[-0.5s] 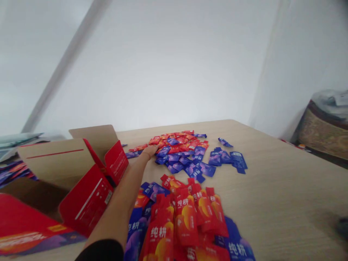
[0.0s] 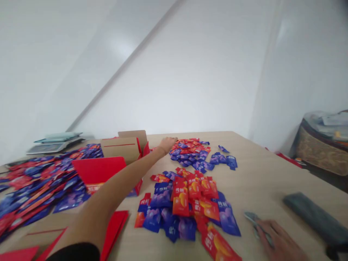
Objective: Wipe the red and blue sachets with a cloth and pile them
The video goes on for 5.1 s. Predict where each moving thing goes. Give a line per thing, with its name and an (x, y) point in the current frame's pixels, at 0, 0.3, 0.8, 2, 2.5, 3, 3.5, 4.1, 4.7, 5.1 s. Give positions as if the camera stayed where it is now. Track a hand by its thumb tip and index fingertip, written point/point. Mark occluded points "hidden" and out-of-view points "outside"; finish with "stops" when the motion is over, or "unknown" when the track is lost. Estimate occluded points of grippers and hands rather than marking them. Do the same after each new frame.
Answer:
red sachet: hidden (187, 225) outside outside outside outside outside outside outside outside
small grey cloth: hidden (257, 222) (259, 225) (258, 225) (259, 227) (243, 250) outside outside outside outside
left hand: (174, 145)/(176, 142) (190, 256)/(203, 246) outside outside outside outside outside outside outside outside

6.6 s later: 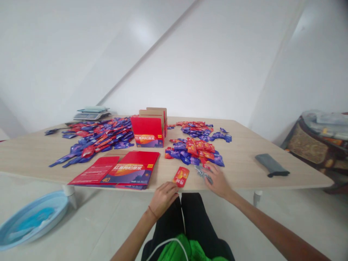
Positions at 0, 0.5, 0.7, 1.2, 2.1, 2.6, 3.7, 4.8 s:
red sachet: (182, 176) (181, 175) (180, 181) (181, 181) (179, 174) (184, 180) (208, 153) hidden
small grey cloth: (204, 174) (180, 183) (179, 173) (184, 170) (236, 162) stops
left hand: (178, 193)/(180, 191) (174, 193)/(179, 192) (173, 193)/(178, 193) (174, 193)/(178, 193) (196, 176)/(190, 178) (196, 193)/(198, 188) (210, 158)/(209, 160) (197, 191)/(205, 181)
right hand: (206, 177)/(201, 170) (181, 182)/(177, 183) (183, 178)/(179, 179) (184, 175)/(180, 176) (237, 165)/(235, 164) stops

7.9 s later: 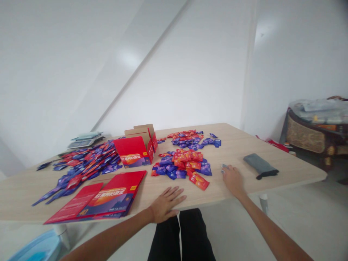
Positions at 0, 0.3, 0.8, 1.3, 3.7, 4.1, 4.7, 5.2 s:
red sachet: hidden hidden hidden hidden (169, 133) (170, 158) (167, 177) (164, 196)
left hand: (179, 215)/(186, 197) (176, 216)/(185, 197) (171, 215)/(185, 197) (169, 216)/(185, 197) (168, 131)/(166, 132) (163, 153)/(162, 157) unknown

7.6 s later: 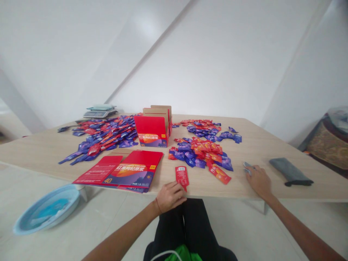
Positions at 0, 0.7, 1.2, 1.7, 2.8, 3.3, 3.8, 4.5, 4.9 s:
red sachet: (182, 177) (185, 182) (183, 182) (185, 180) (178, 182) (176, 184) (179, 182) (179, 178) (189, 186)
small grey cloth: (248, 168) (241, 169) (187, 171) (181, 182) (182, 172) (181, 174) (186, 169) (248, 167) (248, 167)
left hand: (186, 200)/(185, 195) (178, 200)/(183, 196) (177, 201)/(183, 197) (178, 199)/(183, 197) (172, 199)/(176, 194) (170, 197)/(176, 195) (171, 198)/(176, 196) (198, 182)/(190, 182) (200, 202)/(202, 195)
right hand: (249, 173)/(247, 168) (239, 169)/(236, 168) (188, 176)/(185, 178) (184, 186)/(179, 185) (182, 175)/(177, 174) (183, 180)/(177, 179) (190, 169)/(186, 168) (249, 171)/(246, 169) (249, 171)/(245, 168)

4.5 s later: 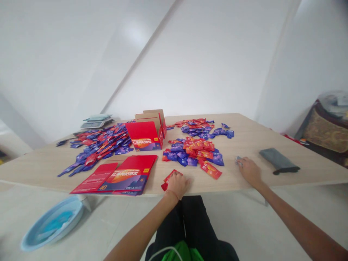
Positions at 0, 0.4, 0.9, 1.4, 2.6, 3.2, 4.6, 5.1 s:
red sachet: (171, 178) (180, 185) (175, 190) (181, 178) (192, 137) hidden hidden hidden
small grey cloth: (238, 160) (238, 161) (238, 160) (238, 160) (238, 160) (237, 160) (229, 151) (223, 145)
left hand: (189, 180)/(182, 182) (191, 199)/(192, 192) (188, 203)/(190, 200) (193, 192)/(194, 192) (188, 137)/(188, 139) (190, 184)/(199, 181) (186, 189)/(196, 182) unknown
right hand: (239, 164)/(237, 162) (239, 164)/(236, 162) (238, 163)/(235, 162) (238, 163)/(235, 162) (238, 164)/(234, 161) (238, 164)/(235, 162) (231, 151)/(227, 149) (223, 147)/(221, 145)

